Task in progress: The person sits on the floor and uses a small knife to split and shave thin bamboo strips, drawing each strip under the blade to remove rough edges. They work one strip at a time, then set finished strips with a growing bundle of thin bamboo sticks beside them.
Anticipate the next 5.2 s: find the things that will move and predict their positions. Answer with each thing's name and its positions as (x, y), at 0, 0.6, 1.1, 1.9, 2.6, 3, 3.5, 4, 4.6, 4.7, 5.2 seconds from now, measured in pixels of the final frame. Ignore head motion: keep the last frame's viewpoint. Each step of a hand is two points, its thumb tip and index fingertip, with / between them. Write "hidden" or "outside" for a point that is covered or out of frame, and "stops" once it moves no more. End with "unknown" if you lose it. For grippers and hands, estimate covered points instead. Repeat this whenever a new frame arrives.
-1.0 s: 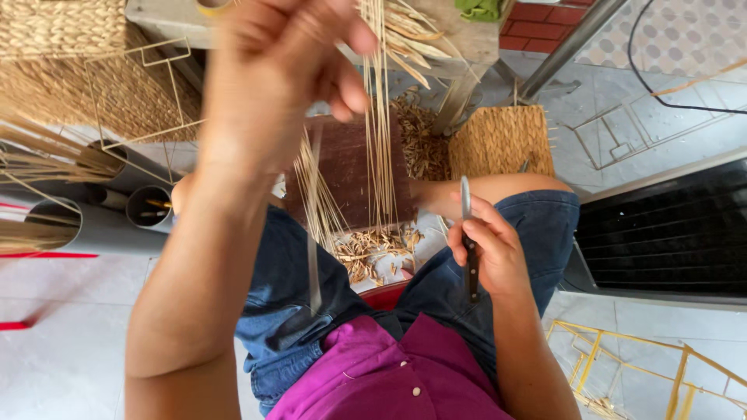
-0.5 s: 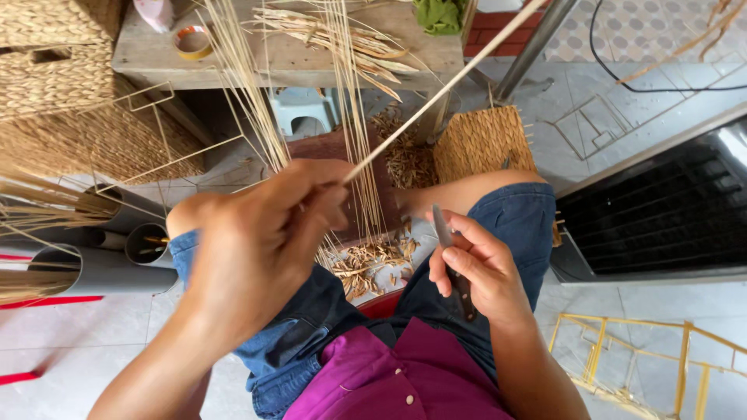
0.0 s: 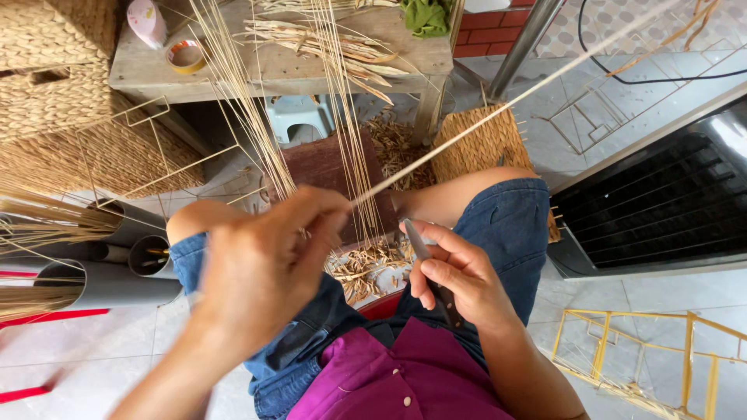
small knife with dark handle: (430, 271) (421, 278) (451, 247) (567, 212) (553, 214) (383, 261) (479, 220) (490, 228) (475, 234) (467, 239) (439, 264)
long thin bamboo strip: (409, 169) (420, 211) (409, 231) (358, 244) (366, 254) (410, 216) (389, 244) (376, 233) (384, 262) (376, 268) (284, 347)
left hand: (336, 222)/(335, 215) (365, 260)/(372, 252) (349, 279)/(355, 270) (294, 297)/(300, 285) (292, 301)/(296, 287) (331, 283)/(336, 274) (318, 292)/(321, 285) (328, 292)/(336, 289) (315, 317)/(324, 309) (320, 315)/(325, 298) (374, 270)/(384, 258)
right hand: (429, 262)/(411, 227) (416, 268)/(401, 228) (447, 237)/(435, 207) (573, 191)/(581, 158) (554, 190)/(574, 153) (398, 264)/(380, 240) (477, 206)/(465, 189) (484, 216)/(473, 193) (467, 219)/(453, 200) (461, 224)/(447, 206) (433, 255)/(423, 218)

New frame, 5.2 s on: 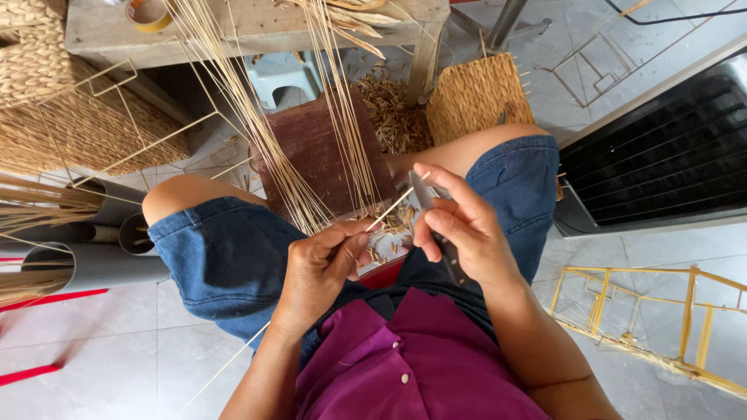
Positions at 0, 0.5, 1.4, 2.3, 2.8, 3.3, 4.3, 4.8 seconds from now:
small knife with dark handle: (434, 228) (440, 229) (619, 171) (609, 164) (516, 181) (476, 214) (408, 221) (467, 223)
long thin bamboo strip: (271, 322) (276, 322) (404, 178) (375, 165) (324, 170) (409, 197) (314, 192) (417, 131)
left hand: (365, 236)/(375, 223) (390, 225)/(393, 213) (228, 234)/(223, 230) (75, 274)/(65, 269) (315, 228)/(309, 211) (407, 210)/(410, 189) (423, 318)/(430, 309) (449, 328)/(446, 317)
right hand: (429, 218)/(416, 177) (438, 218)/(413, 184) (661, 131)/(656, 140) (637, 128)/(642, 122) (540, 150)/(531, 142) (477, 207)/(463, 188) (414, 243)/(389, 251) (436, 227)/(422, 227)

